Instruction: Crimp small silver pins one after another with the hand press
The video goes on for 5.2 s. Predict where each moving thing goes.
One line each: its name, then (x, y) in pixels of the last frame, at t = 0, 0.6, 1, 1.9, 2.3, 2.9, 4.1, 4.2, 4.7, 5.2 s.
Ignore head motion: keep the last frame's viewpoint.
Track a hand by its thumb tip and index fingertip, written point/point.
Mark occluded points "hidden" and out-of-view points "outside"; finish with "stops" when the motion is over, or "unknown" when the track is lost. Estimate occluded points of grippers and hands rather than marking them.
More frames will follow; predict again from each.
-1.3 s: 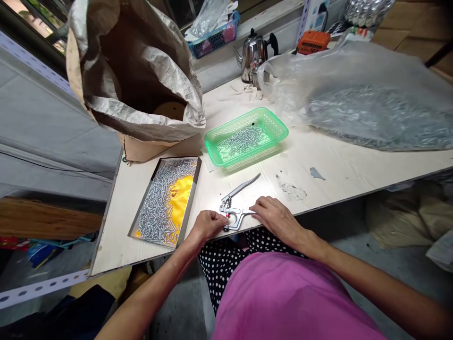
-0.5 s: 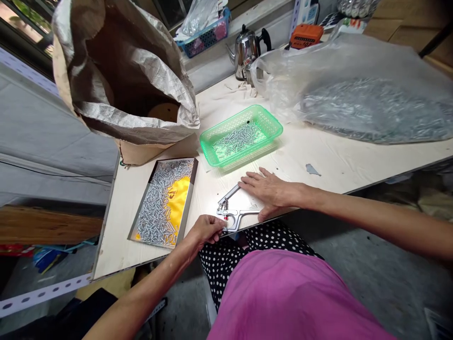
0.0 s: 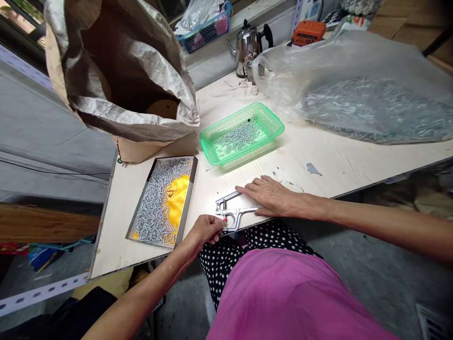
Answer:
silver hand press pliers: (234, 212) (249, 203) (255, 203) (229, 211) (229, 195) (226, 216) (232, 212) stops
left hand: (229, 222)/(223, 232) (253, 211)/(252, 188) (259, 206)/(252, 206) (278, 234)/(270, 209) (218, 247)/(222, 244) (174, 226)/(174, 231) (227, 220)/(224, 228) stops
right hand: (256, 211)/(236, 190) (264, 213)/(257, 193) (258, 204)/(263, 206) (242, 185)/(238, 182) (222, 227)/(228, 227) (228, 147)/(220, 137) (250, 215)/(249, 215) (250, 214)/(249, 215) (249, 216)/(242, 199) (249, 214)/(239, 188)

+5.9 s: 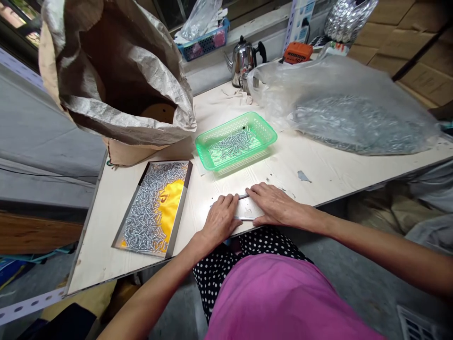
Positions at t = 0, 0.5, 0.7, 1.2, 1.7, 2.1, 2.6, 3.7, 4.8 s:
silver hand press pliers: (241, 210) (247, 204) (247, 203) (223, 218) (228, 198) (224, 201) (218, 227) (226, 219) (229, 219)
left hand: (242, 220)/(242, 197) (248, 209)/(242, 208) (247, 209)/(241, 205) (273, 246)/(265, 220) (274, 251)/(264, 223) (270, 267)/(267, 248) (155, 227)/(157, 229) (200, 226)/(204, 229) (224, 228)/(213, 236)
right hand: (254, 222)/(245, 198) (251, 205)/(255, 205) (249, 204)/(252, 203) (247, 186)/(250, 186) (216, 231)/(220, 230) (212, 229)/(215, 232) (209, 150)/(206, 147) (242, 222)/(244, 224) (241, 222)/(242, 221)

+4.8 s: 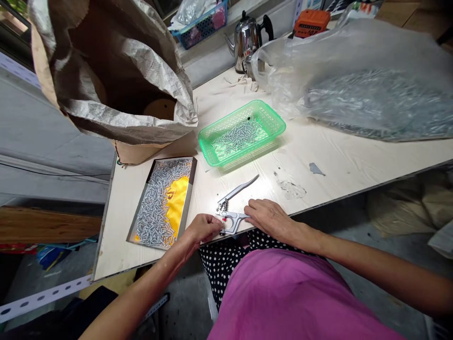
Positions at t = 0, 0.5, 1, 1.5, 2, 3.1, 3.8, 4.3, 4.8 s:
silver hand press pliers: (234, 215) (233, 215) (232, 216) (239, 202) (242, 197) (233, 189) (230, 216) (232, 214) (233, 214)
left hand: (229, 225)/(219, 233) (229, 226)/(216, 234) (224, 224)/(218, 233) (241, 211)/(236, 191) (244, 199)/(241, 200) (277, 239)/(264, 217) (175, 197)/(179, 194) (163, 202)/(167, 204) (197, 207)/(199, 207)
right hand: (247, 218)/(248, 218) (252, 221)/(239, 184) (252, 213)/(236, 194) (250, 209)/(236, 184) (247, 193)/(249, 195) (224, 225)/(228, 223) (215, 133)/(209, 125) (248, 215)/(246, 215) (249, 213)/(247, 214)

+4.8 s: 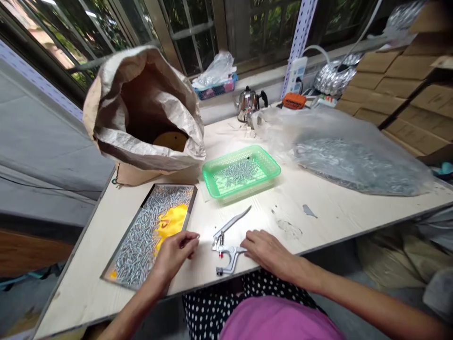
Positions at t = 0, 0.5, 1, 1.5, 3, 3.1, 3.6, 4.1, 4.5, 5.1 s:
silver hand press pliers: (231, 250) (231, 249) (232, 252) (231, 251) (251, 242) (250, 242) (228, 240) (229, 249) (228, 230) (226, 258)
small silver pin: (198, 237) (221, 260) (222, 264) (221, 263) hidden hidden hidden hidden hidden hidden
left hand: (197, 238)/(197, 239) (226, 259)/(220, 266) (228, 263)/(217, 273) (230, 263)/(219, 273) (253, 248)/(247, 244) (253, 247)/(247, 247) (263, 265)/(260, 241) (281, 288)/(270, 254) (284, 311)/(274, 279) (162, 219)/(164, 221)
right hand: (248, 250)/(247, 251) (247, 250)/(247, 251) (247, 256)/(246, 251) (246, 252)/(235, 222) (255, 245)/(259, 245) (253, 244)/(258, 247) (259, 233)/(254, 224) (235, 234)/(231, 230) (210, 265)/(215, 266) (234, 207)/(230, 206)

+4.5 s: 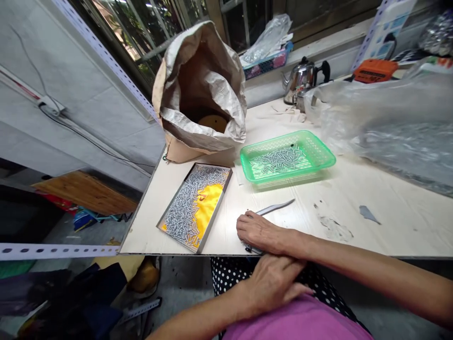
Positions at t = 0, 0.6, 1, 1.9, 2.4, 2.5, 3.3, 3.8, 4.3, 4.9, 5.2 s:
silver hand press pliers: (262, 213) (260, 235) (262, 234) (265, 233) (266, 234) (266, 234) (261, 232) (267, 232) (280, 228) (255, 223) (254, 229)
left hand: (317, 301)/(309, 269) (201, 192)/(202, 195) (202, 191)/(204, 194) (260, 236)/(250, 244) (260, 241)/(244, 250) (259, 241)/(247, 249) (255, 240)/(247, 246) (269, 239)/(271, 213) (282, 235)/(275, 227) (293, 251)/(292, 230) (307, 271)/(297, 241)
right hand: (241, 239)/(245, 241) (274, 190)/(268, 189) (284, 243)/(279, 241) (285, 243)/(283, 242) (285, 247)/(280, 232) (285, 245)/(280, 215) (279, 236)/(268, 205) (281, 237)/(268, 210) (289, 232)/(289, 230) (289, 220)/(286, 212) (282, 202)/(281, 203)

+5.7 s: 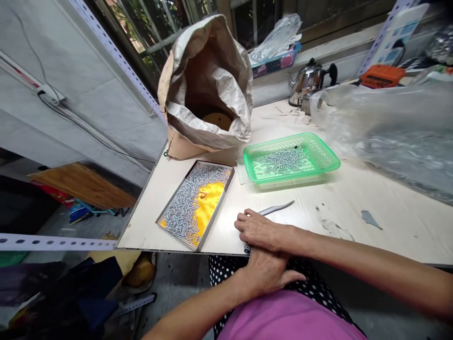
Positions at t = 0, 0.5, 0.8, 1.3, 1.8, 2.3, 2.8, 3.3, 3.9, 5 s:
silver hand press pliers: (262, 213) (260, 235) (260, 235) (263, 232) (262, 233) (262, 234) (261, 233) (261, 233) (279, 229) (257, 231)
small silver pin: hidden hidden hidden (212, 205) (252, 238) (253, 241) (251, 241) (250, 241) hidden hidden
left hand: (306, 281)/(294, 242) (209, 212)/(212, 209) (197, 208)/(199, 207) (212, 207)/(210, 209) (255, 236)/(250, 241) (257, 240)/(244, 249) (255, 241)/(248, 247) (251, 241)/(246, 249) (278, 239)/(280, 214) (304, 275)/(301, 249)
right hand: (246, 241)/(252, 242) (275, 155)/(270, 150) (269, 214)/(264, 215) (277, 241)/(277, 242) (275, 240)/(277, 241) (276, 239)/(277, 241) (276, 245)/(270, 208) (275, 240)/(268, 214) (290, 246)/(284, 214) (292, 217)/(292, 217)

